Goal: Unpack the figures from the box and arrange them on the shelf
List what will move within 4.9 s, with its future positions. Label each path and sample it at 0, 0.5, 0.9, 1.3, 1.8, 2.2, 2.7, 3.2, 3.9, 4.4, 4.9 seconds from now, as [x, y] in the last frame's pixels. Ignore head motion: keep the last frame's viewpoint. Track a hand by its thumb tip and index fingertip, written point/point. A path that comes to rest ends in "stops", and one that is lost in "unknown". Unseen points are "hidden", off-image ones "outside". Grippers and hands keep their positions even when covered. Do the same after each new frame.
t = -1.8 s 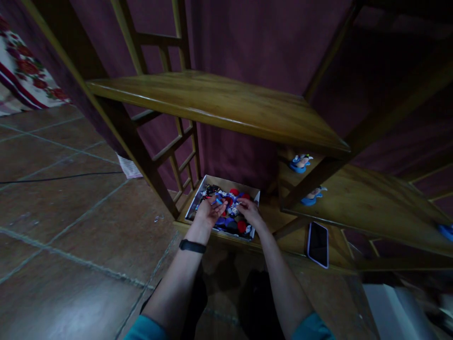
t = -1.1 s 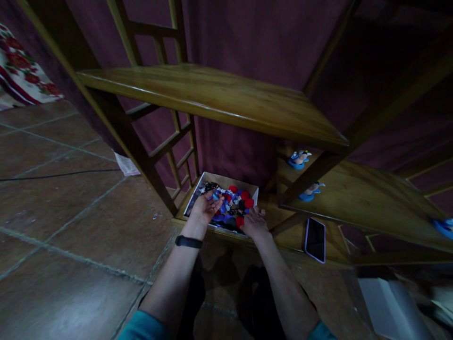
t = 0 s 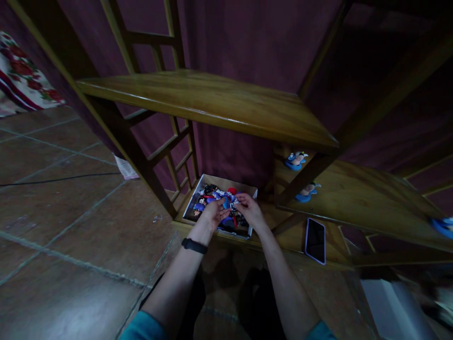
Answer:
small figurine with round blue base: [227, 202] [230, 202] [233, 202] [234, 202] [234, 204] [236, 204] [235, 204] [235, 203] [235, 205] [235, 203] [232, 201]
left hand: [225, 201]/[227, 201] [227, 201]/[230, 201] [230, 201]/[233, 201] [230, 201]/[233, 202] stops

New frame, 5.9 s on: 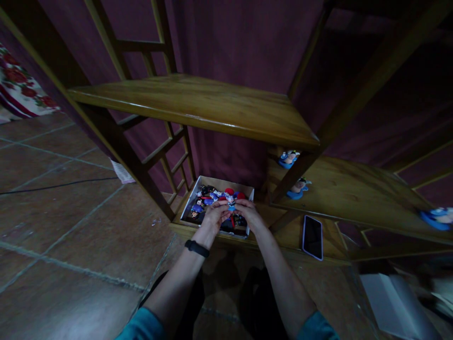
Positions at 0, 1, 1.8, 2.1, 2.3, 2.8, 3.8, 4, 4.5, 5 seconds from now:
small figurine with round blue base: [231, 204] [229, 206] [233, 252] [235, 253] [235, 256] stops
left hand: [230, 207]/[228, 202] [227, 209]/[225, 204] [239, 265]/[233, 248] [242, 268]/[236, 251] [242, 272]/[235, 254] [242, 272]/[235, 257] [242, 273]/[233, 258] [242, 271]/[235, 256] [242, 269]/[237, 253] [243, 269]/[237, 253]
right hand: [234, 205]/[234, 202] [234, 209]/[234, 205] [237, 264]/[236, 251] [241, 267]/[239, 253] [242, 267]/[239, 254] [241, 264]/[240, 252] [241, 270]/[238, 254] [241, 267]/[239, 253] [243, 262]/[242, 251] [244, 264]/[241, 251]

